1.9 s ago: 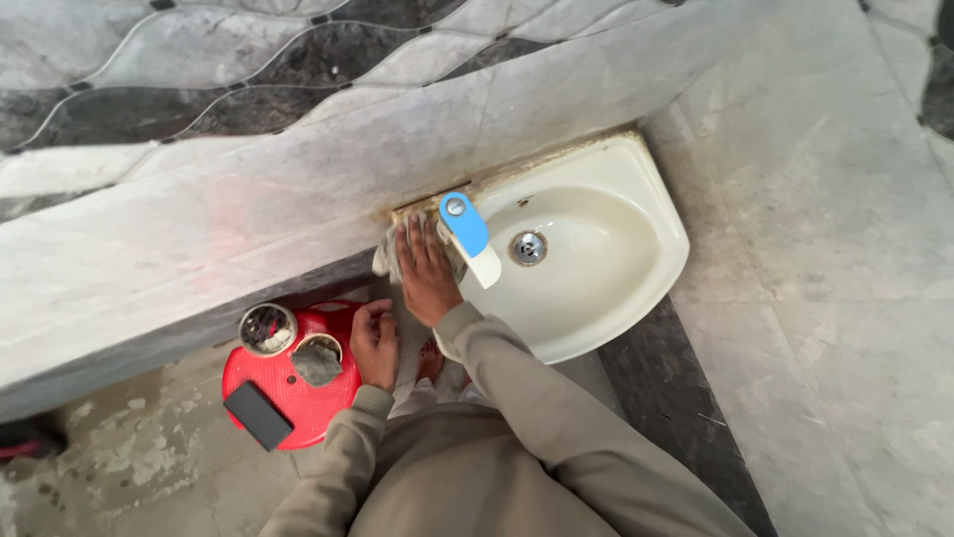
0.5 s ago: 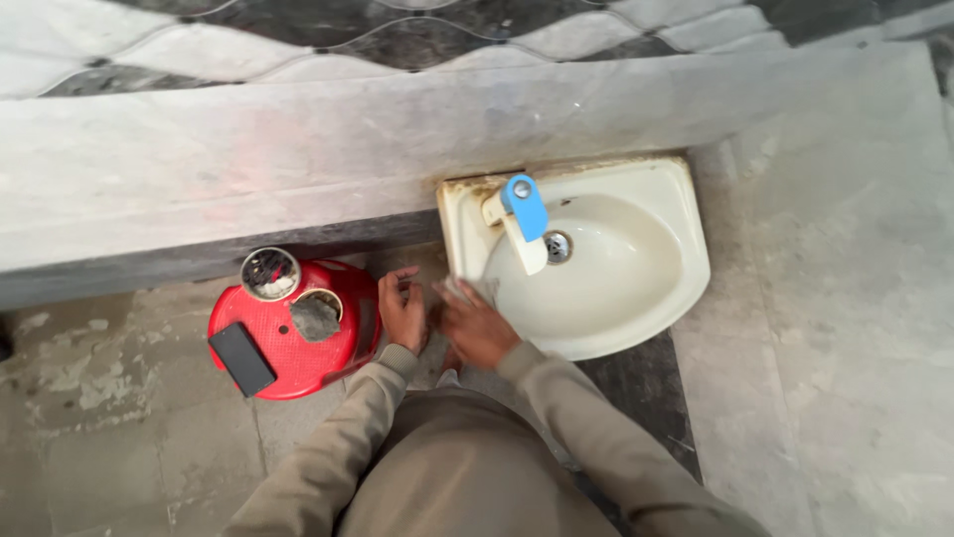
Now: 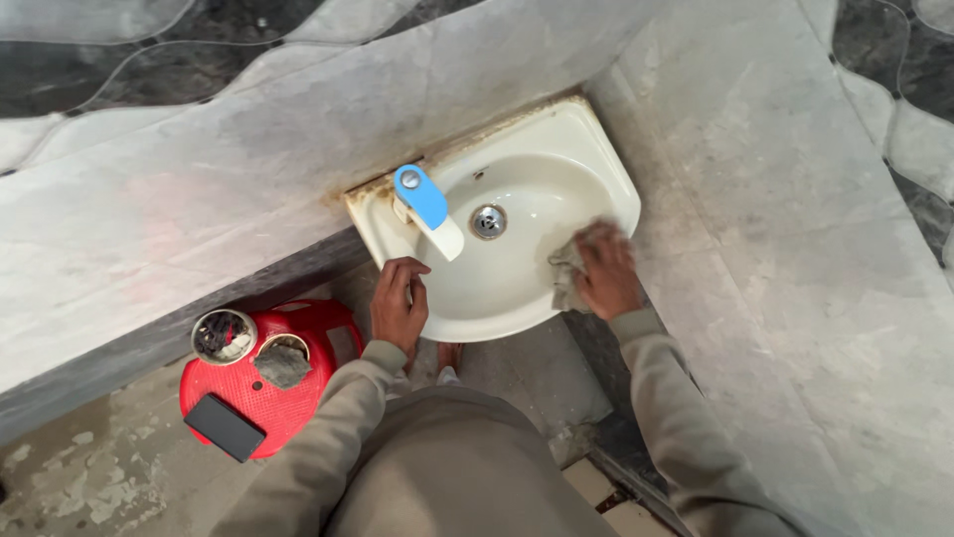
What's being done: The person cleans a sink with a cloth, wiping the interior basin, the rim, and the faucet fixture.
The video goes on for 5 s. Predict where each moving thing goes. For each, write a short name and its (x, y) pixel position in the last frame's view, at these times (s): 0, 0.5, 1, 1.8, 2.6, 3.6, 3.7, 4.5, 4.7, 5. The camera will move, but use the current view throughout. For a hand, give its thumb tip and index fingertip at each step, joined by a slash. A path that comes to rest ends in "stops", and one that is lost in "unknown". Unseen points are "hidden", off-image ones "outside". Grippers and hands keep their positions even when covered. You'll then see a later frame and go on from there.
grey cleaning cloth: (572, 272) (480, 296) (408, 232) (374, 220) (478, 316) (432, 233) (434, 233) (424, 208) (453, 222) (535, 259)
white faucet with blue handle: (426, 209) (426, 209) (426, 209) (426, 209) (426, 209) (429, 203) (430, 200) (417, 196) (414, 194) (432, 205)
left hand: (415, 282)/(424, 272) (404, 246)/(414, 251) (346, 257)/(380, 267) (319, 254)/(352, 263) (371, 234)/(393, 248) (436, 228)/(404, 168) (431, 227)/(405, 172) (429, 232)/(413, 187) (428, 228)/(406, 179) (416, 223)/(391, 169)
right hand: (571, 270)/(576, 239) (444, 303)/(446, 289) (416, 206)/(429, 193) (367, 261)/(367, 209) (461, 353)/(432, 322) (447, 223)/(445, 186) (446, 221)/(444, 195) (422, 227)/(384, 189) (458, 250)/(423, 222) (540, 256)/(525, 223)

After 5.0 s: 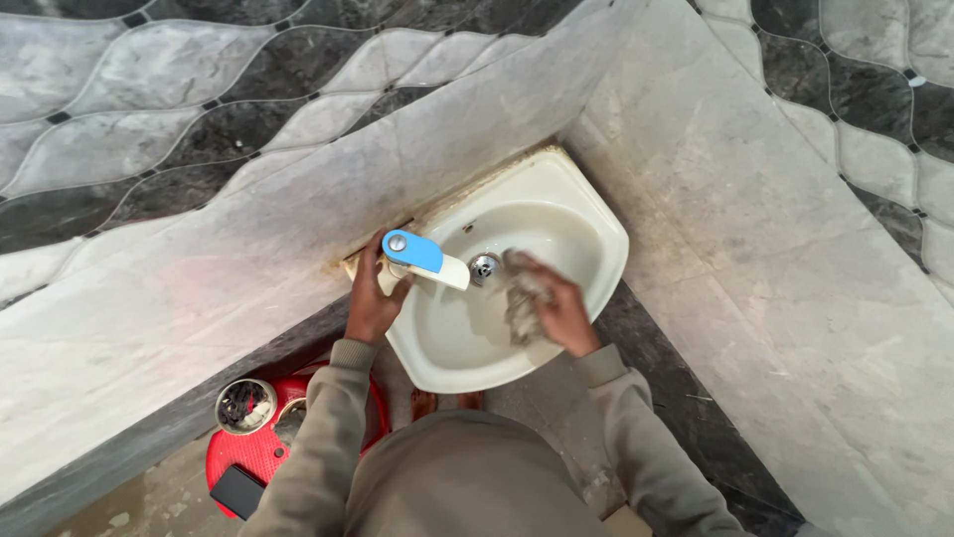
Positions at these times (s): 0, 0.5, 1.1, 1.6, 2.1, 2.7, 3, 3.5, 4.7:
grey cleaning cloth: (523, 298) (563, 164) (446, 231) (451, 358) (511, 216) (467, 346) (576, 259) (445, 345) (532, 319)
left hand: (410, 277)/(382, 232) (397, 268)/(401, 223) (396, 265)/(412, 211) (395, 260)/(415, 212) (399, 269)/(420, 210) (389, 269)/(405, 211) (386, 279)/(410, 220) (383, 277)/(401, 221) (429, 340)/(430, 317)
right hand: (528, 295)/(509, 266) (565, 173)/(581, 143) (438, 261)/(428, 234) (457, 353)/(439, 341) (522, 211)/(535, 223) (473, 371)/(459, 349) (571, 285)/(566, 258) (459, 370)/(440, 341) (533, 342)/(518, 323)

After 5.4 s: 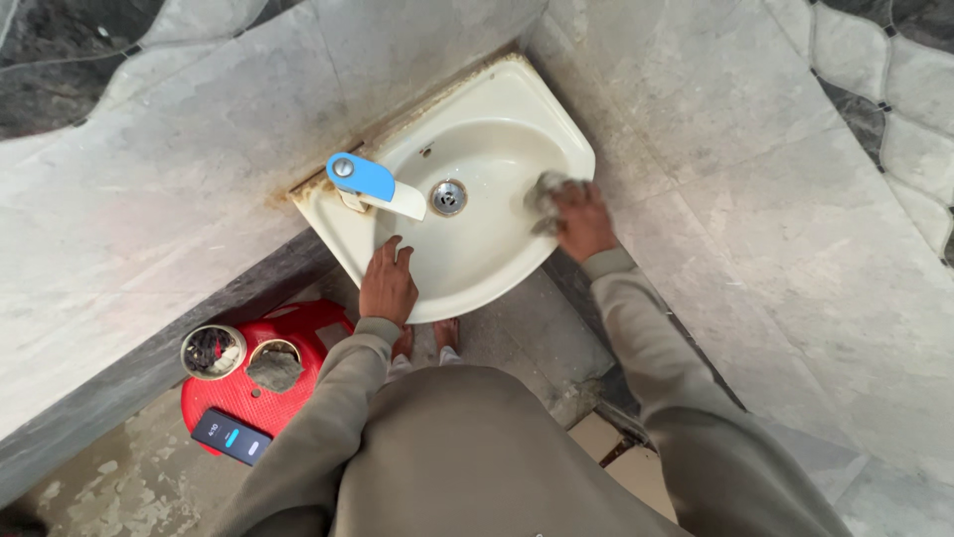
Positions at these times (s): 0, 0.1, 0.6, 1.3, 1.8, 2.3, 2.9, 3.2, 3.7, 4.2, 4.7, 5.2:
grey cleaning cloth: (550, 198) (520, 239) (540, 205) (426, 269) (503, 172) (426, 273) (567, 113) (517, 94) (442, 186) (448, 151) (421, 245) (448, 215)
right hand: (543, 223)/(547, 194) (507, 258)/(504, 236) (537, 229)/(526, 209) (438, 281)/(417, 262) (514, 177)/(502, 167) (438, 280)/(417, 265) (565, 139)/(578, 103) (517, 120)/(517, 87) (467, 194)/(459, 172) (460, 175)/(446, 134) (435, 250)/(415, 228) (449, 215)/(445, 199)

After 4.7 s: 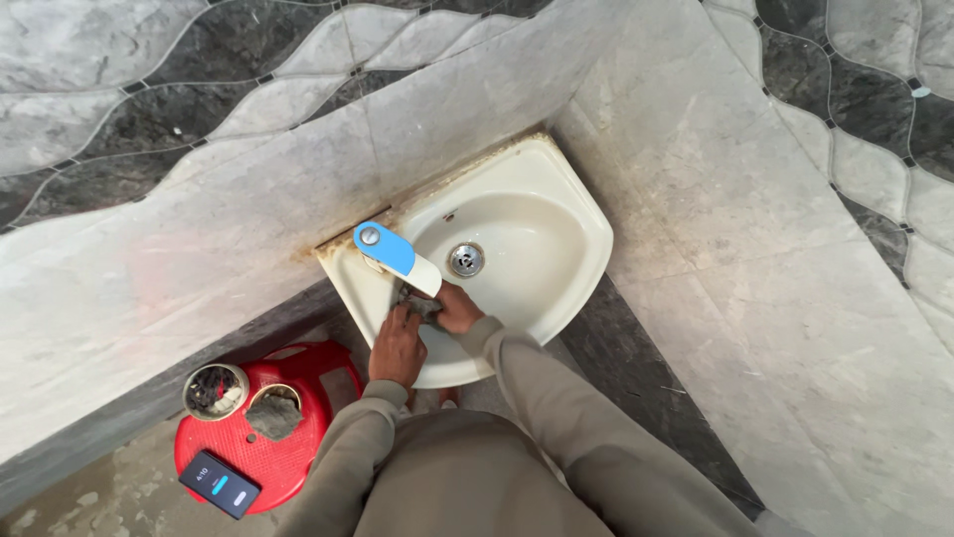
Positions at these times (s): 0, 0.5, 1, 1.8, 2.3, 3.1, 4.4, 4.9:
grey cleaning cloth: (420, 304) (450, 276) (492, 217) (501, 295) (474, 244) (575, 242) (563, 280) (461, 331)
right hand: (433, 310)/(416, 287) (451, 276)/(448, 260) (487, 223)/(486, 228) (517, 297)/(502, 281) (481, 261)/(483, 243) (591, 259)/(575, 231) (552, 298)/(549, 273) (481, 329)/(473, 309)

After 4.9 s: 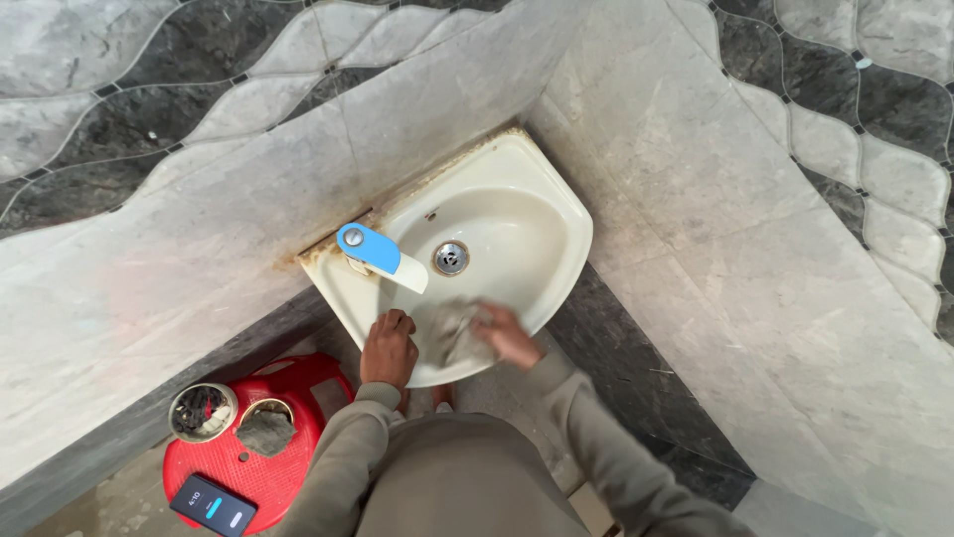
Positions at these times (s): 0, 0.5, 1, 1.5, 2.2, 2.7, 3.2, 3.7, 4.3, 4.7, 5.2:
grey cleaning cloth: (453, 330) (547, 238) (462, 334) (552, 267) (527, 317) (577, 352) (653, 359) (624, 397) (597, 433) (614, 445) (655, 437)
left hand: (404, 338)/(411, 332) (404, 340)/(411, 333) (404, 336)/(409, 331) (404, 337)/(411, 330) (495, 335)/(465, 267) (545, 353)/(569, 314) (603, 321)/(636, 313) (584, 363)/(605, 347) (542, 396)/(527, 390) (571, 385)/(568, 372) (554, 393)/(549, 385)
right hand: (473, 326)/(465, 307) (527, 269)/(527, 254) (436, 361)/(439, 352) (575, 250)/(557, 249) (540, 304)/(523, 285) (589, 367)/(593, 331) (757, 407)/(753, 391) (700, 451)/(697, 428) (674, 470)/(656, 451) (689, 522)/(699, 459) (739, 468)/(714, 465)

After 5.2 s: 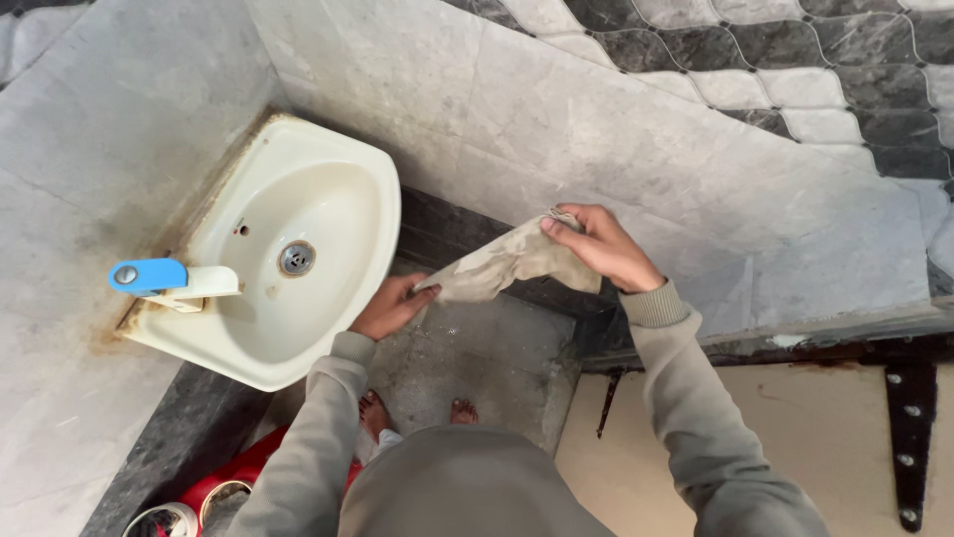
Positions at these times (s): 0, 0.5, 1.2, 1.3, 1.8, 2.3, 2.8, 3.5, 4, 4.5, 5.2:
grey cleaning cloth: (510, 261) (512, 296) (488, 258) (506, 257) (507, 274) (442, 276) (427, 289) (439, 245) (466, 184) (371, 225) (363, 220)
left hand: (433, 290)/(435, 290) (451, 329)/(454, 334) (386, 298)/(428, 297) (394, 305)/(439, 300) (363, 271)/(407, 263) (400, 267)/(427, 264) (426, 268)/(448, 257) (472, 297)/(440, 256) (375, 293)/(372, 271) (269, 335)/(276, 320) (265, 330)/(270, 315)
right hand: (541, 226)/(540, 243) (541, 234)/(532, 225) (509, 177)/(499, 175) (547, 160)/(531, 159) (586, 214)/(578, 201) (440, 292)/(446, 249) (476, 253)/(460, 241) (484, 258)/(453, 253) (493, 183)/(462, 177) (353, 257)/(355, 248) (348, 243)/(351, 230)

